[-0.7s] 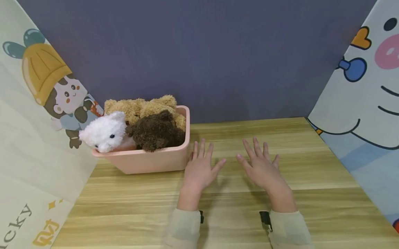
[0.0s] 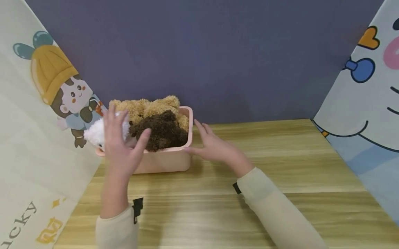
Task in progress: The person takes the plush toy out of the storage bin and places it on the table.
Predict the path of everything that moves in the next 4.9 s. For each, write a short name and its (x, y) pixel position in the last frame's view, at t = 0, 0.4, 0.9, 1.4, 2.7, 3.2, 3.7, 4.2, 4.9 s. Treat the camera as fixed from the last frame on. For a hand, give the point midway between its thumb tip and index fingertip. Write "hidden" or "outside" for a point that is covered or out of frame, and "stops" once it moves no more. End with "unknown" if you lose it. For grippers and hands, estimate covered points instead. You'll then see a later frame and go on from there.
dark brown teddy bear: (161, 133) (161, 133) (161, 133) (161, 133) (160, 137) (161, 136) (162, 134) (165, 132) (171, 123)
left hand: (138, 121) (100, 140) (110, 147) (110, 148) (114, 148) stops
right hand: (191, 133) (183, 131) (184, 134) (184, 135) (154, 130) (157, 128) (161, 122) (164, 118) (180, 101)

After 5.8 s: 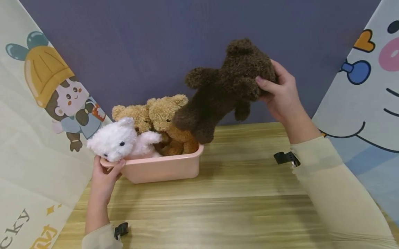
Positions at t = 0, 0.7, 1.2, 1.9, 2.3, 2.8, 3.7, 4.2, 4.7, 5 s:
dark brown teddy bear: (223, 89) (247, 112) (231, 127) (229, 126) (229, 123) (229, 120) stops
right hand: (259, 67) (267, 90) (239, 111) (234, 107) (237, 100) (237, 97) (203, 82) (177, 89) (165, 102) (163, 108)

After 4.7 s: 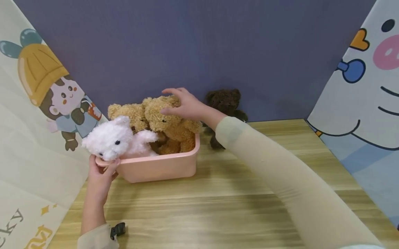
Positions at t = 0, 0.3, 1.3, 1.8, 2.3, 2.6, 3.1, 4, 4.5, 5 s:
light tan teddy bear: (171, 125) (171, 126) (173, 128) (173, 128) (174, 125) (173, 117) (198, 115) (235, 109) (262, 110) (280, 108)
right hand: (161, 101) (159, 107) (175, 114) (177, 117) (180, 114) (183, 104) (228, 114) (284, 102) (305, 106) (317, 102)

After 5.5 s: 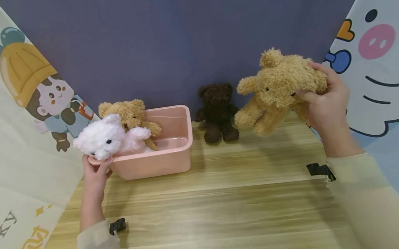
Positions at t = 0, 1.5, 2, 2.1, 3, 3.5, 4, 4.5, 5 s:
light tan teddy bear: (278, 93) (266, 110) (266, 115) (266, 116) (266, 110) (261, 107) stops
right hand: (305, 77) (281, 90) (281, 103) (282, 105) (277, 94) (268, 85) (266, 82) (247, 61) (203, 61)

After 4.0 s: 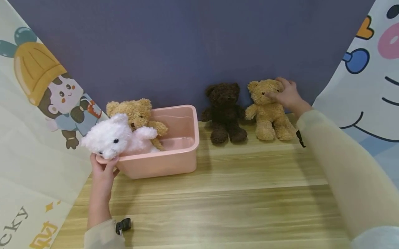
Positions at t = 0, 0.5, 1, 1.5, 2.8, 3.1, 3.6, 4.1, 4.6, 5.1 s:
white and pink teddy bear: (116, 138) (116, 138) (116, 138) (116, 138) (109, 142) (109, 141) (110, 143) (108, 142) (113, 133) (130, 126)
right hand: (276, 82) (257, 60) (211, 60) (168, 79) (96, 135) (93, 133) (96, 135) (99, 134) (108, 123) (147, 119)

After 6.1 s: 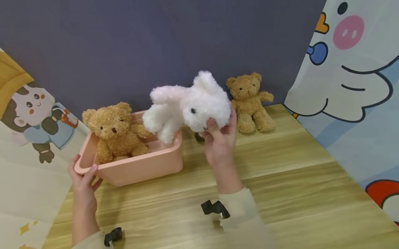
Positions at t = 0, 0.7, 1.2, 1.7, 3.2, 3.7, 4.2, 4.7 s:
white and pink teddy bear: (187, 109) (225, 101) (224, 126) (213, 137) (213, 140) (213, 140) (213, 139) (215, 136)
right hand: (221, 108) (257, 101) (241, 106) (223, 116) (218, 122) (216, 119) (215, 118) (218, 107)

